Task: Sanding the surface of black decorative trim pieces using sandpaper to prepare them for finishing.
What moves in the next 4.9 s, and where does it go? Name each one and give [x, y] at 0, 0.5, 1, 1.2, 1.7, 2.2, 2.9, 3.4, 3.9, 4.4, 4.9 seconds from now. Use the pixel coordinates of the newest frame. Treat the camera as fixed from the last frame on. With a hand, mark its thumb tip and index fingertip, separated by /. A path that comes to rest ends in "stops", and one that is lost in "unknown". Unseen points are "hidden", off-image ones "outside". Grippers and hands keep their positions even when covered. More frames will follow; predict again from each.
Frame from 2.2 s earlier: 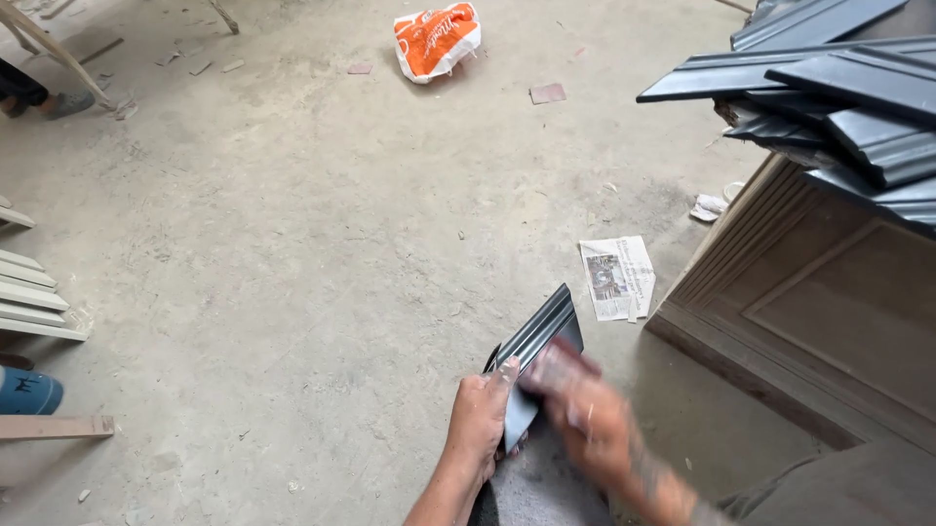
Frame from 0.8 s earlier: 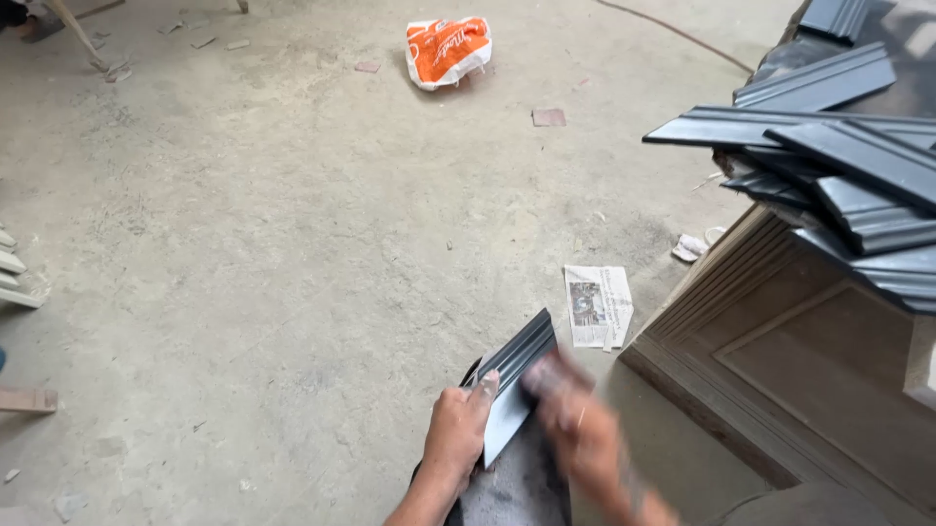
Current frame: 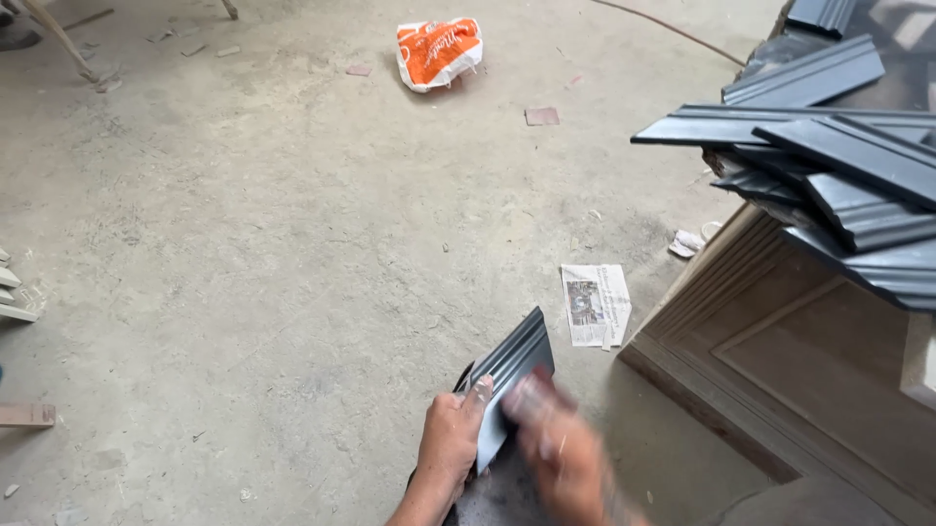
folded maroon sandpaper: [537, 392] [541, 407] [562, 354] [542, 381] [556, 369] [579, 353] [579, 349] [550, 392] [592, 321] [563, 281] [610, 403]
left hand: [489, 375]/[459, 423] [491, 376]/[466, 423] [501, 378]/[473, 427] [505, 379]/[476, 426] [506, 377]/[475, 424] [497, 377]/[471, 426] [499, 373]/[474, 426] [499, 372]/[465, 419] [499, 377]/[472, 428] stops
right hand: [532, 430]/[511, 394] [521, 463]/[503, 435] [550, 384]/[534, 362] [525, 424]/[518, 387] [553, 399]/[535, 387] [557, 375]/[544, 356] [560, 372]/[547, 355] [529, 439]/[516, 408] [576, 332]/[565, 315] [557, 292]/[567, 269] [619, 403]/[618, 365]

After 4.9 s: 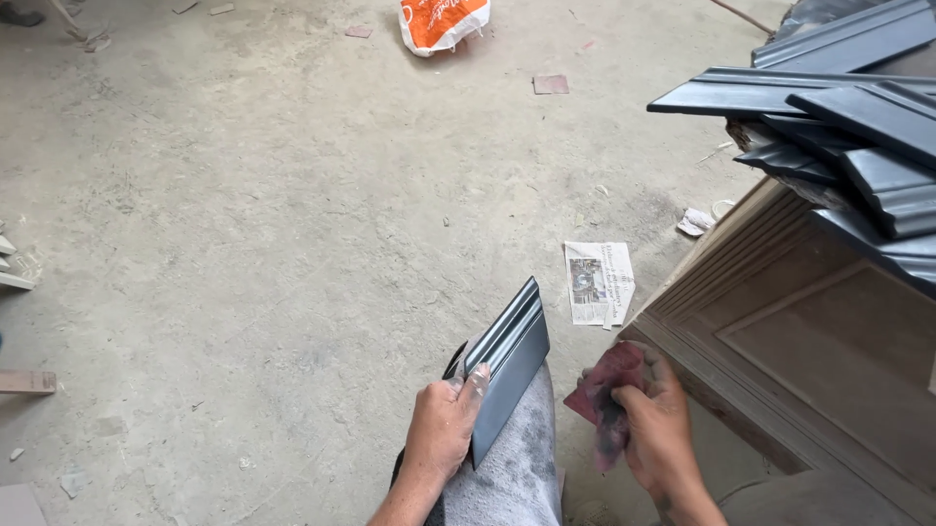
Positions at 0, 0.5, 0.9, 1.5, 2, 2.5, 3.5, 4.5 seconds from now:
folded maroon sandpaper: [607, 392] [572, 400] [574, 392] [573, 398] [574, 396] [575, 396] [565, 404] [563, 417]
right hand: [616, 392]/[617, 354] [543, 342]/[559, 356] [549, 329]/[564, 342] [551, 336]/[564, 348] [544, 334]/[561, 346] [532, 344]/[550, 352] [529, 343]/[549, 360] [533, 353]/[548, 358]

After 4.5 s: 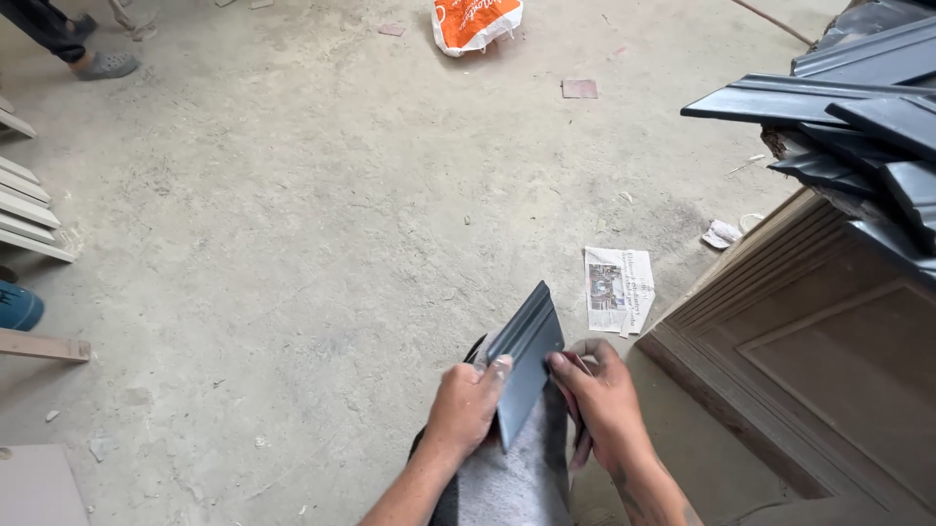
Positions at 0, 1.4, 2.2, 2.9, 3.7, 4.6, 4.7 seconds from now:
black mitered trim piece: [525, 359] [531, 356] [538, 355] [536, 362] [516, 361] [522, 374] [519, 379]
folded maroon sandpaper: [579, 421] [574, 465] [584, 500] [588, 477] [549, 460] [598, 356] [575, 368]
left hand: [508, 359]/[491, 409] [518, 361]/[506, 417] [518, 357]/[492, 411] [520, 362]/[492, 413] [478, 402]/[474, 391] [484, 395]/[487, 407] [486, 398]/[489, 411]
right hand: [553, 355]/[567, 362] [519, 395]/[538, 400] [507, 439]/[531, 434] [529, 397]/[550, 407] [529, 472]/[555, 473] [576, 364]/[576, 358] [568, 367]/[559, 362]

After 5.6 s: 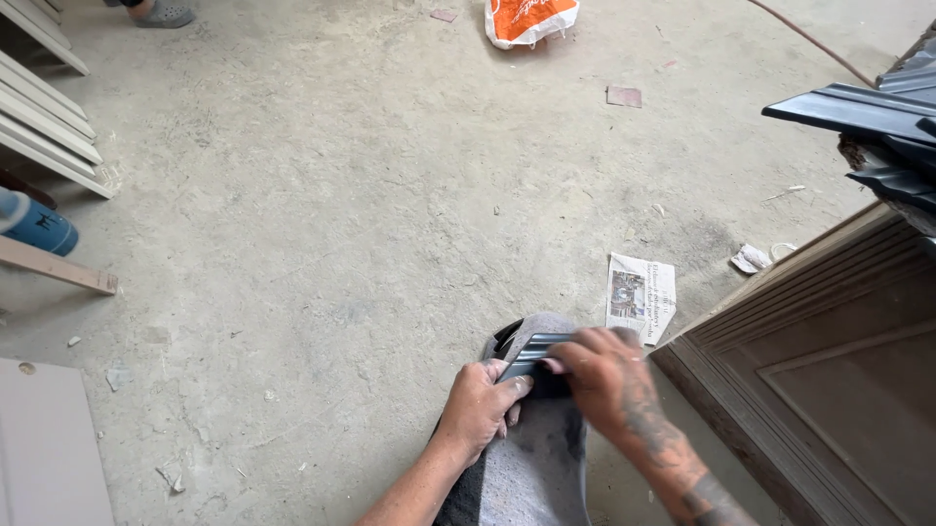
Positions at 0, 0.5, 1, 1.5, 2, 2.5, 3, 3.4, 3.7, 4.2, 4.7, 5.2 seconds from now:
black mitered trim piece: [544, 359] [548, 361] [552, 371] [566, 371] [556, 367] [558, 366] [562, 361] [574, 358] [567, 371] [579, 360] [557, 367] [560, 372]
folded maroon sandpaper: [554, 364] [539, 374] [574, 371] [652, 369] [609, 369] [649, 364] [553, 371] [554, 367] [591, 368] [548, 370] [577, 351] [612, 360]
left hand: [530, 379]/[521, 395] [548, 379]/[533, 405] [538, 388]/[521, 412] [534, 387]/[529, 402] [523, 383]/[516, 401] [523, 383]/[517, 406] [529, 386]/[511, 406] [527, 397]/[516, 409] [544, 390]/[528, 414] [535, 396]/[525, 414] [536, 387]/[513, 406] [535, 386]/[520, 407]
right hand: [544, 363]/[550, 354] [542, 372]/[535, 364] [566, 370]/[565, 360] [645, 370]/[639, 360] [621, 368]/[608, 353] [648, 364]/[642, 357] [573, 379]/[543, 355] [536, 386]/[531, 360] [585, 375]/[574, 364] [538, 385]/[516, 367] [559, 376]/[547, 357] [611, 388]/[580, 353]

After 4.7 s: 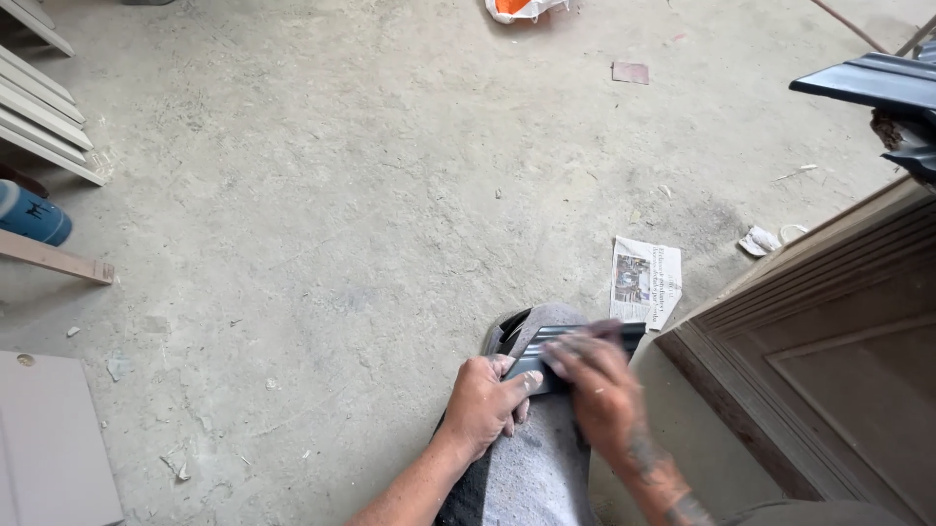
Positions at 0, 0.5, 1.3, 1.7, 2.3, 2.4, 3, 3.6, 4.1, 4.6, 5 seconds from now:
black mitered trim piece: [562, 354] [564, 358] [559, 352] [560, 353] [564, 352] [567, 355] [566, 372] [570, 365] [562, 365] [570, 352] [565, 359]
folded maroon sandpaper: [582, 338] [617, 345] [635, 340] [601, 347] [600, 410] [650, 366] [535, 331] [602, 333] [561, 330] [673, 314] [601, 342]
left hand: [540, 375]/[516, 395] [538, 374]/[523, 395] [526, 368]/[520, 392] [529, 371]/[518, 398] [520, 366]/[517, 381] [526, 370]/[527, 381] [543, 382]/[524, 401] [543, 379]/[522, 413] [538, 377]/[514, 414] [534, 371]/[526, 393] [537, 378]/[527, 399]
right hand: [564, 363]/[551, 344] [616, 373]/[585, 338] [642, 358]/[609, 330] [602, 357]/[582, 334] [600, 404]/[584, 389] [632, 362]/[627, 347] [525, 351]/[533, 327] [588, 352]/[597, 331] [541, 347]/[555, 326] [672, 317]/[678, 304] [609, 343]/[601, 327]

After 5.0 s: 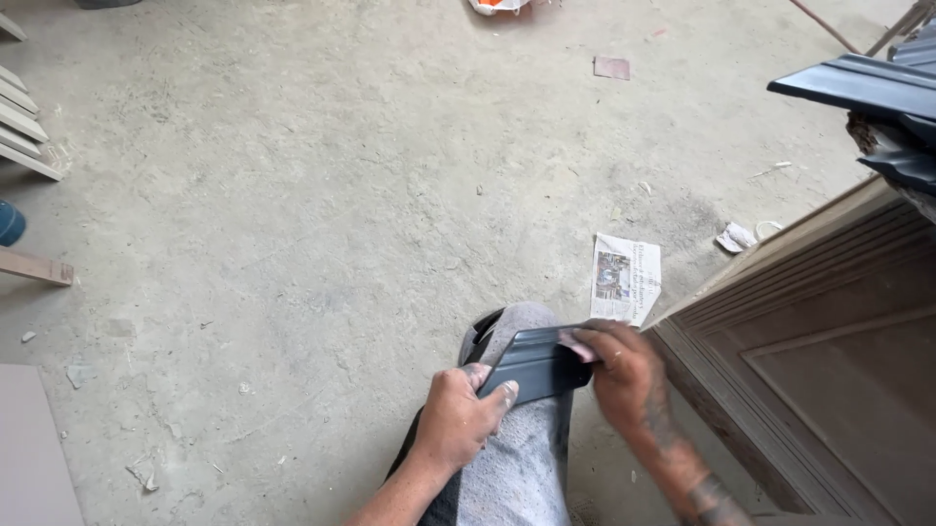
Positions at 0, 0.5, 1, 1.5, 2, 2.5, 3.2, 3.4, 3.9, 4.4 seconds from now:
black mitered trim piece: [543, 364] [542, 366] [531, 362] [563, 355] [548, 353] [538, 360] [539, 369] [548, 364] [538, 366] [565, 348]
folded maroon sandpaper: [579, 345] [551, 347] [532, 352] [538, 346] [542, 340] [597, 347] [542, 352] [587, 349] [549, 356] [545, 374]
left hand: [515, 384]/[505, 406] [520, 385]/[495, 412] [510, 383]/[475, 405] [497, 383]/[494, 401] [509, 378]/[484, 408] [525, 377]/[519, 375] [530, 393]/[521, 395] [532, 391]/[524, 397] [525, 396]/[521, 402] [525, 401]/[499, 403]
right hand: [588, 346]/[580, 330] [551, 343]/[543, 333] [542, 355]/[522, 335] [511, 377]/[500, 341] [530, 375]/[506, 340] [596, 350]/[581, 332] [543, 340]/[532, 335] [596, 349]/[585, 334] [548, 350]/[539, 336] [568, 380]/[540, 351]

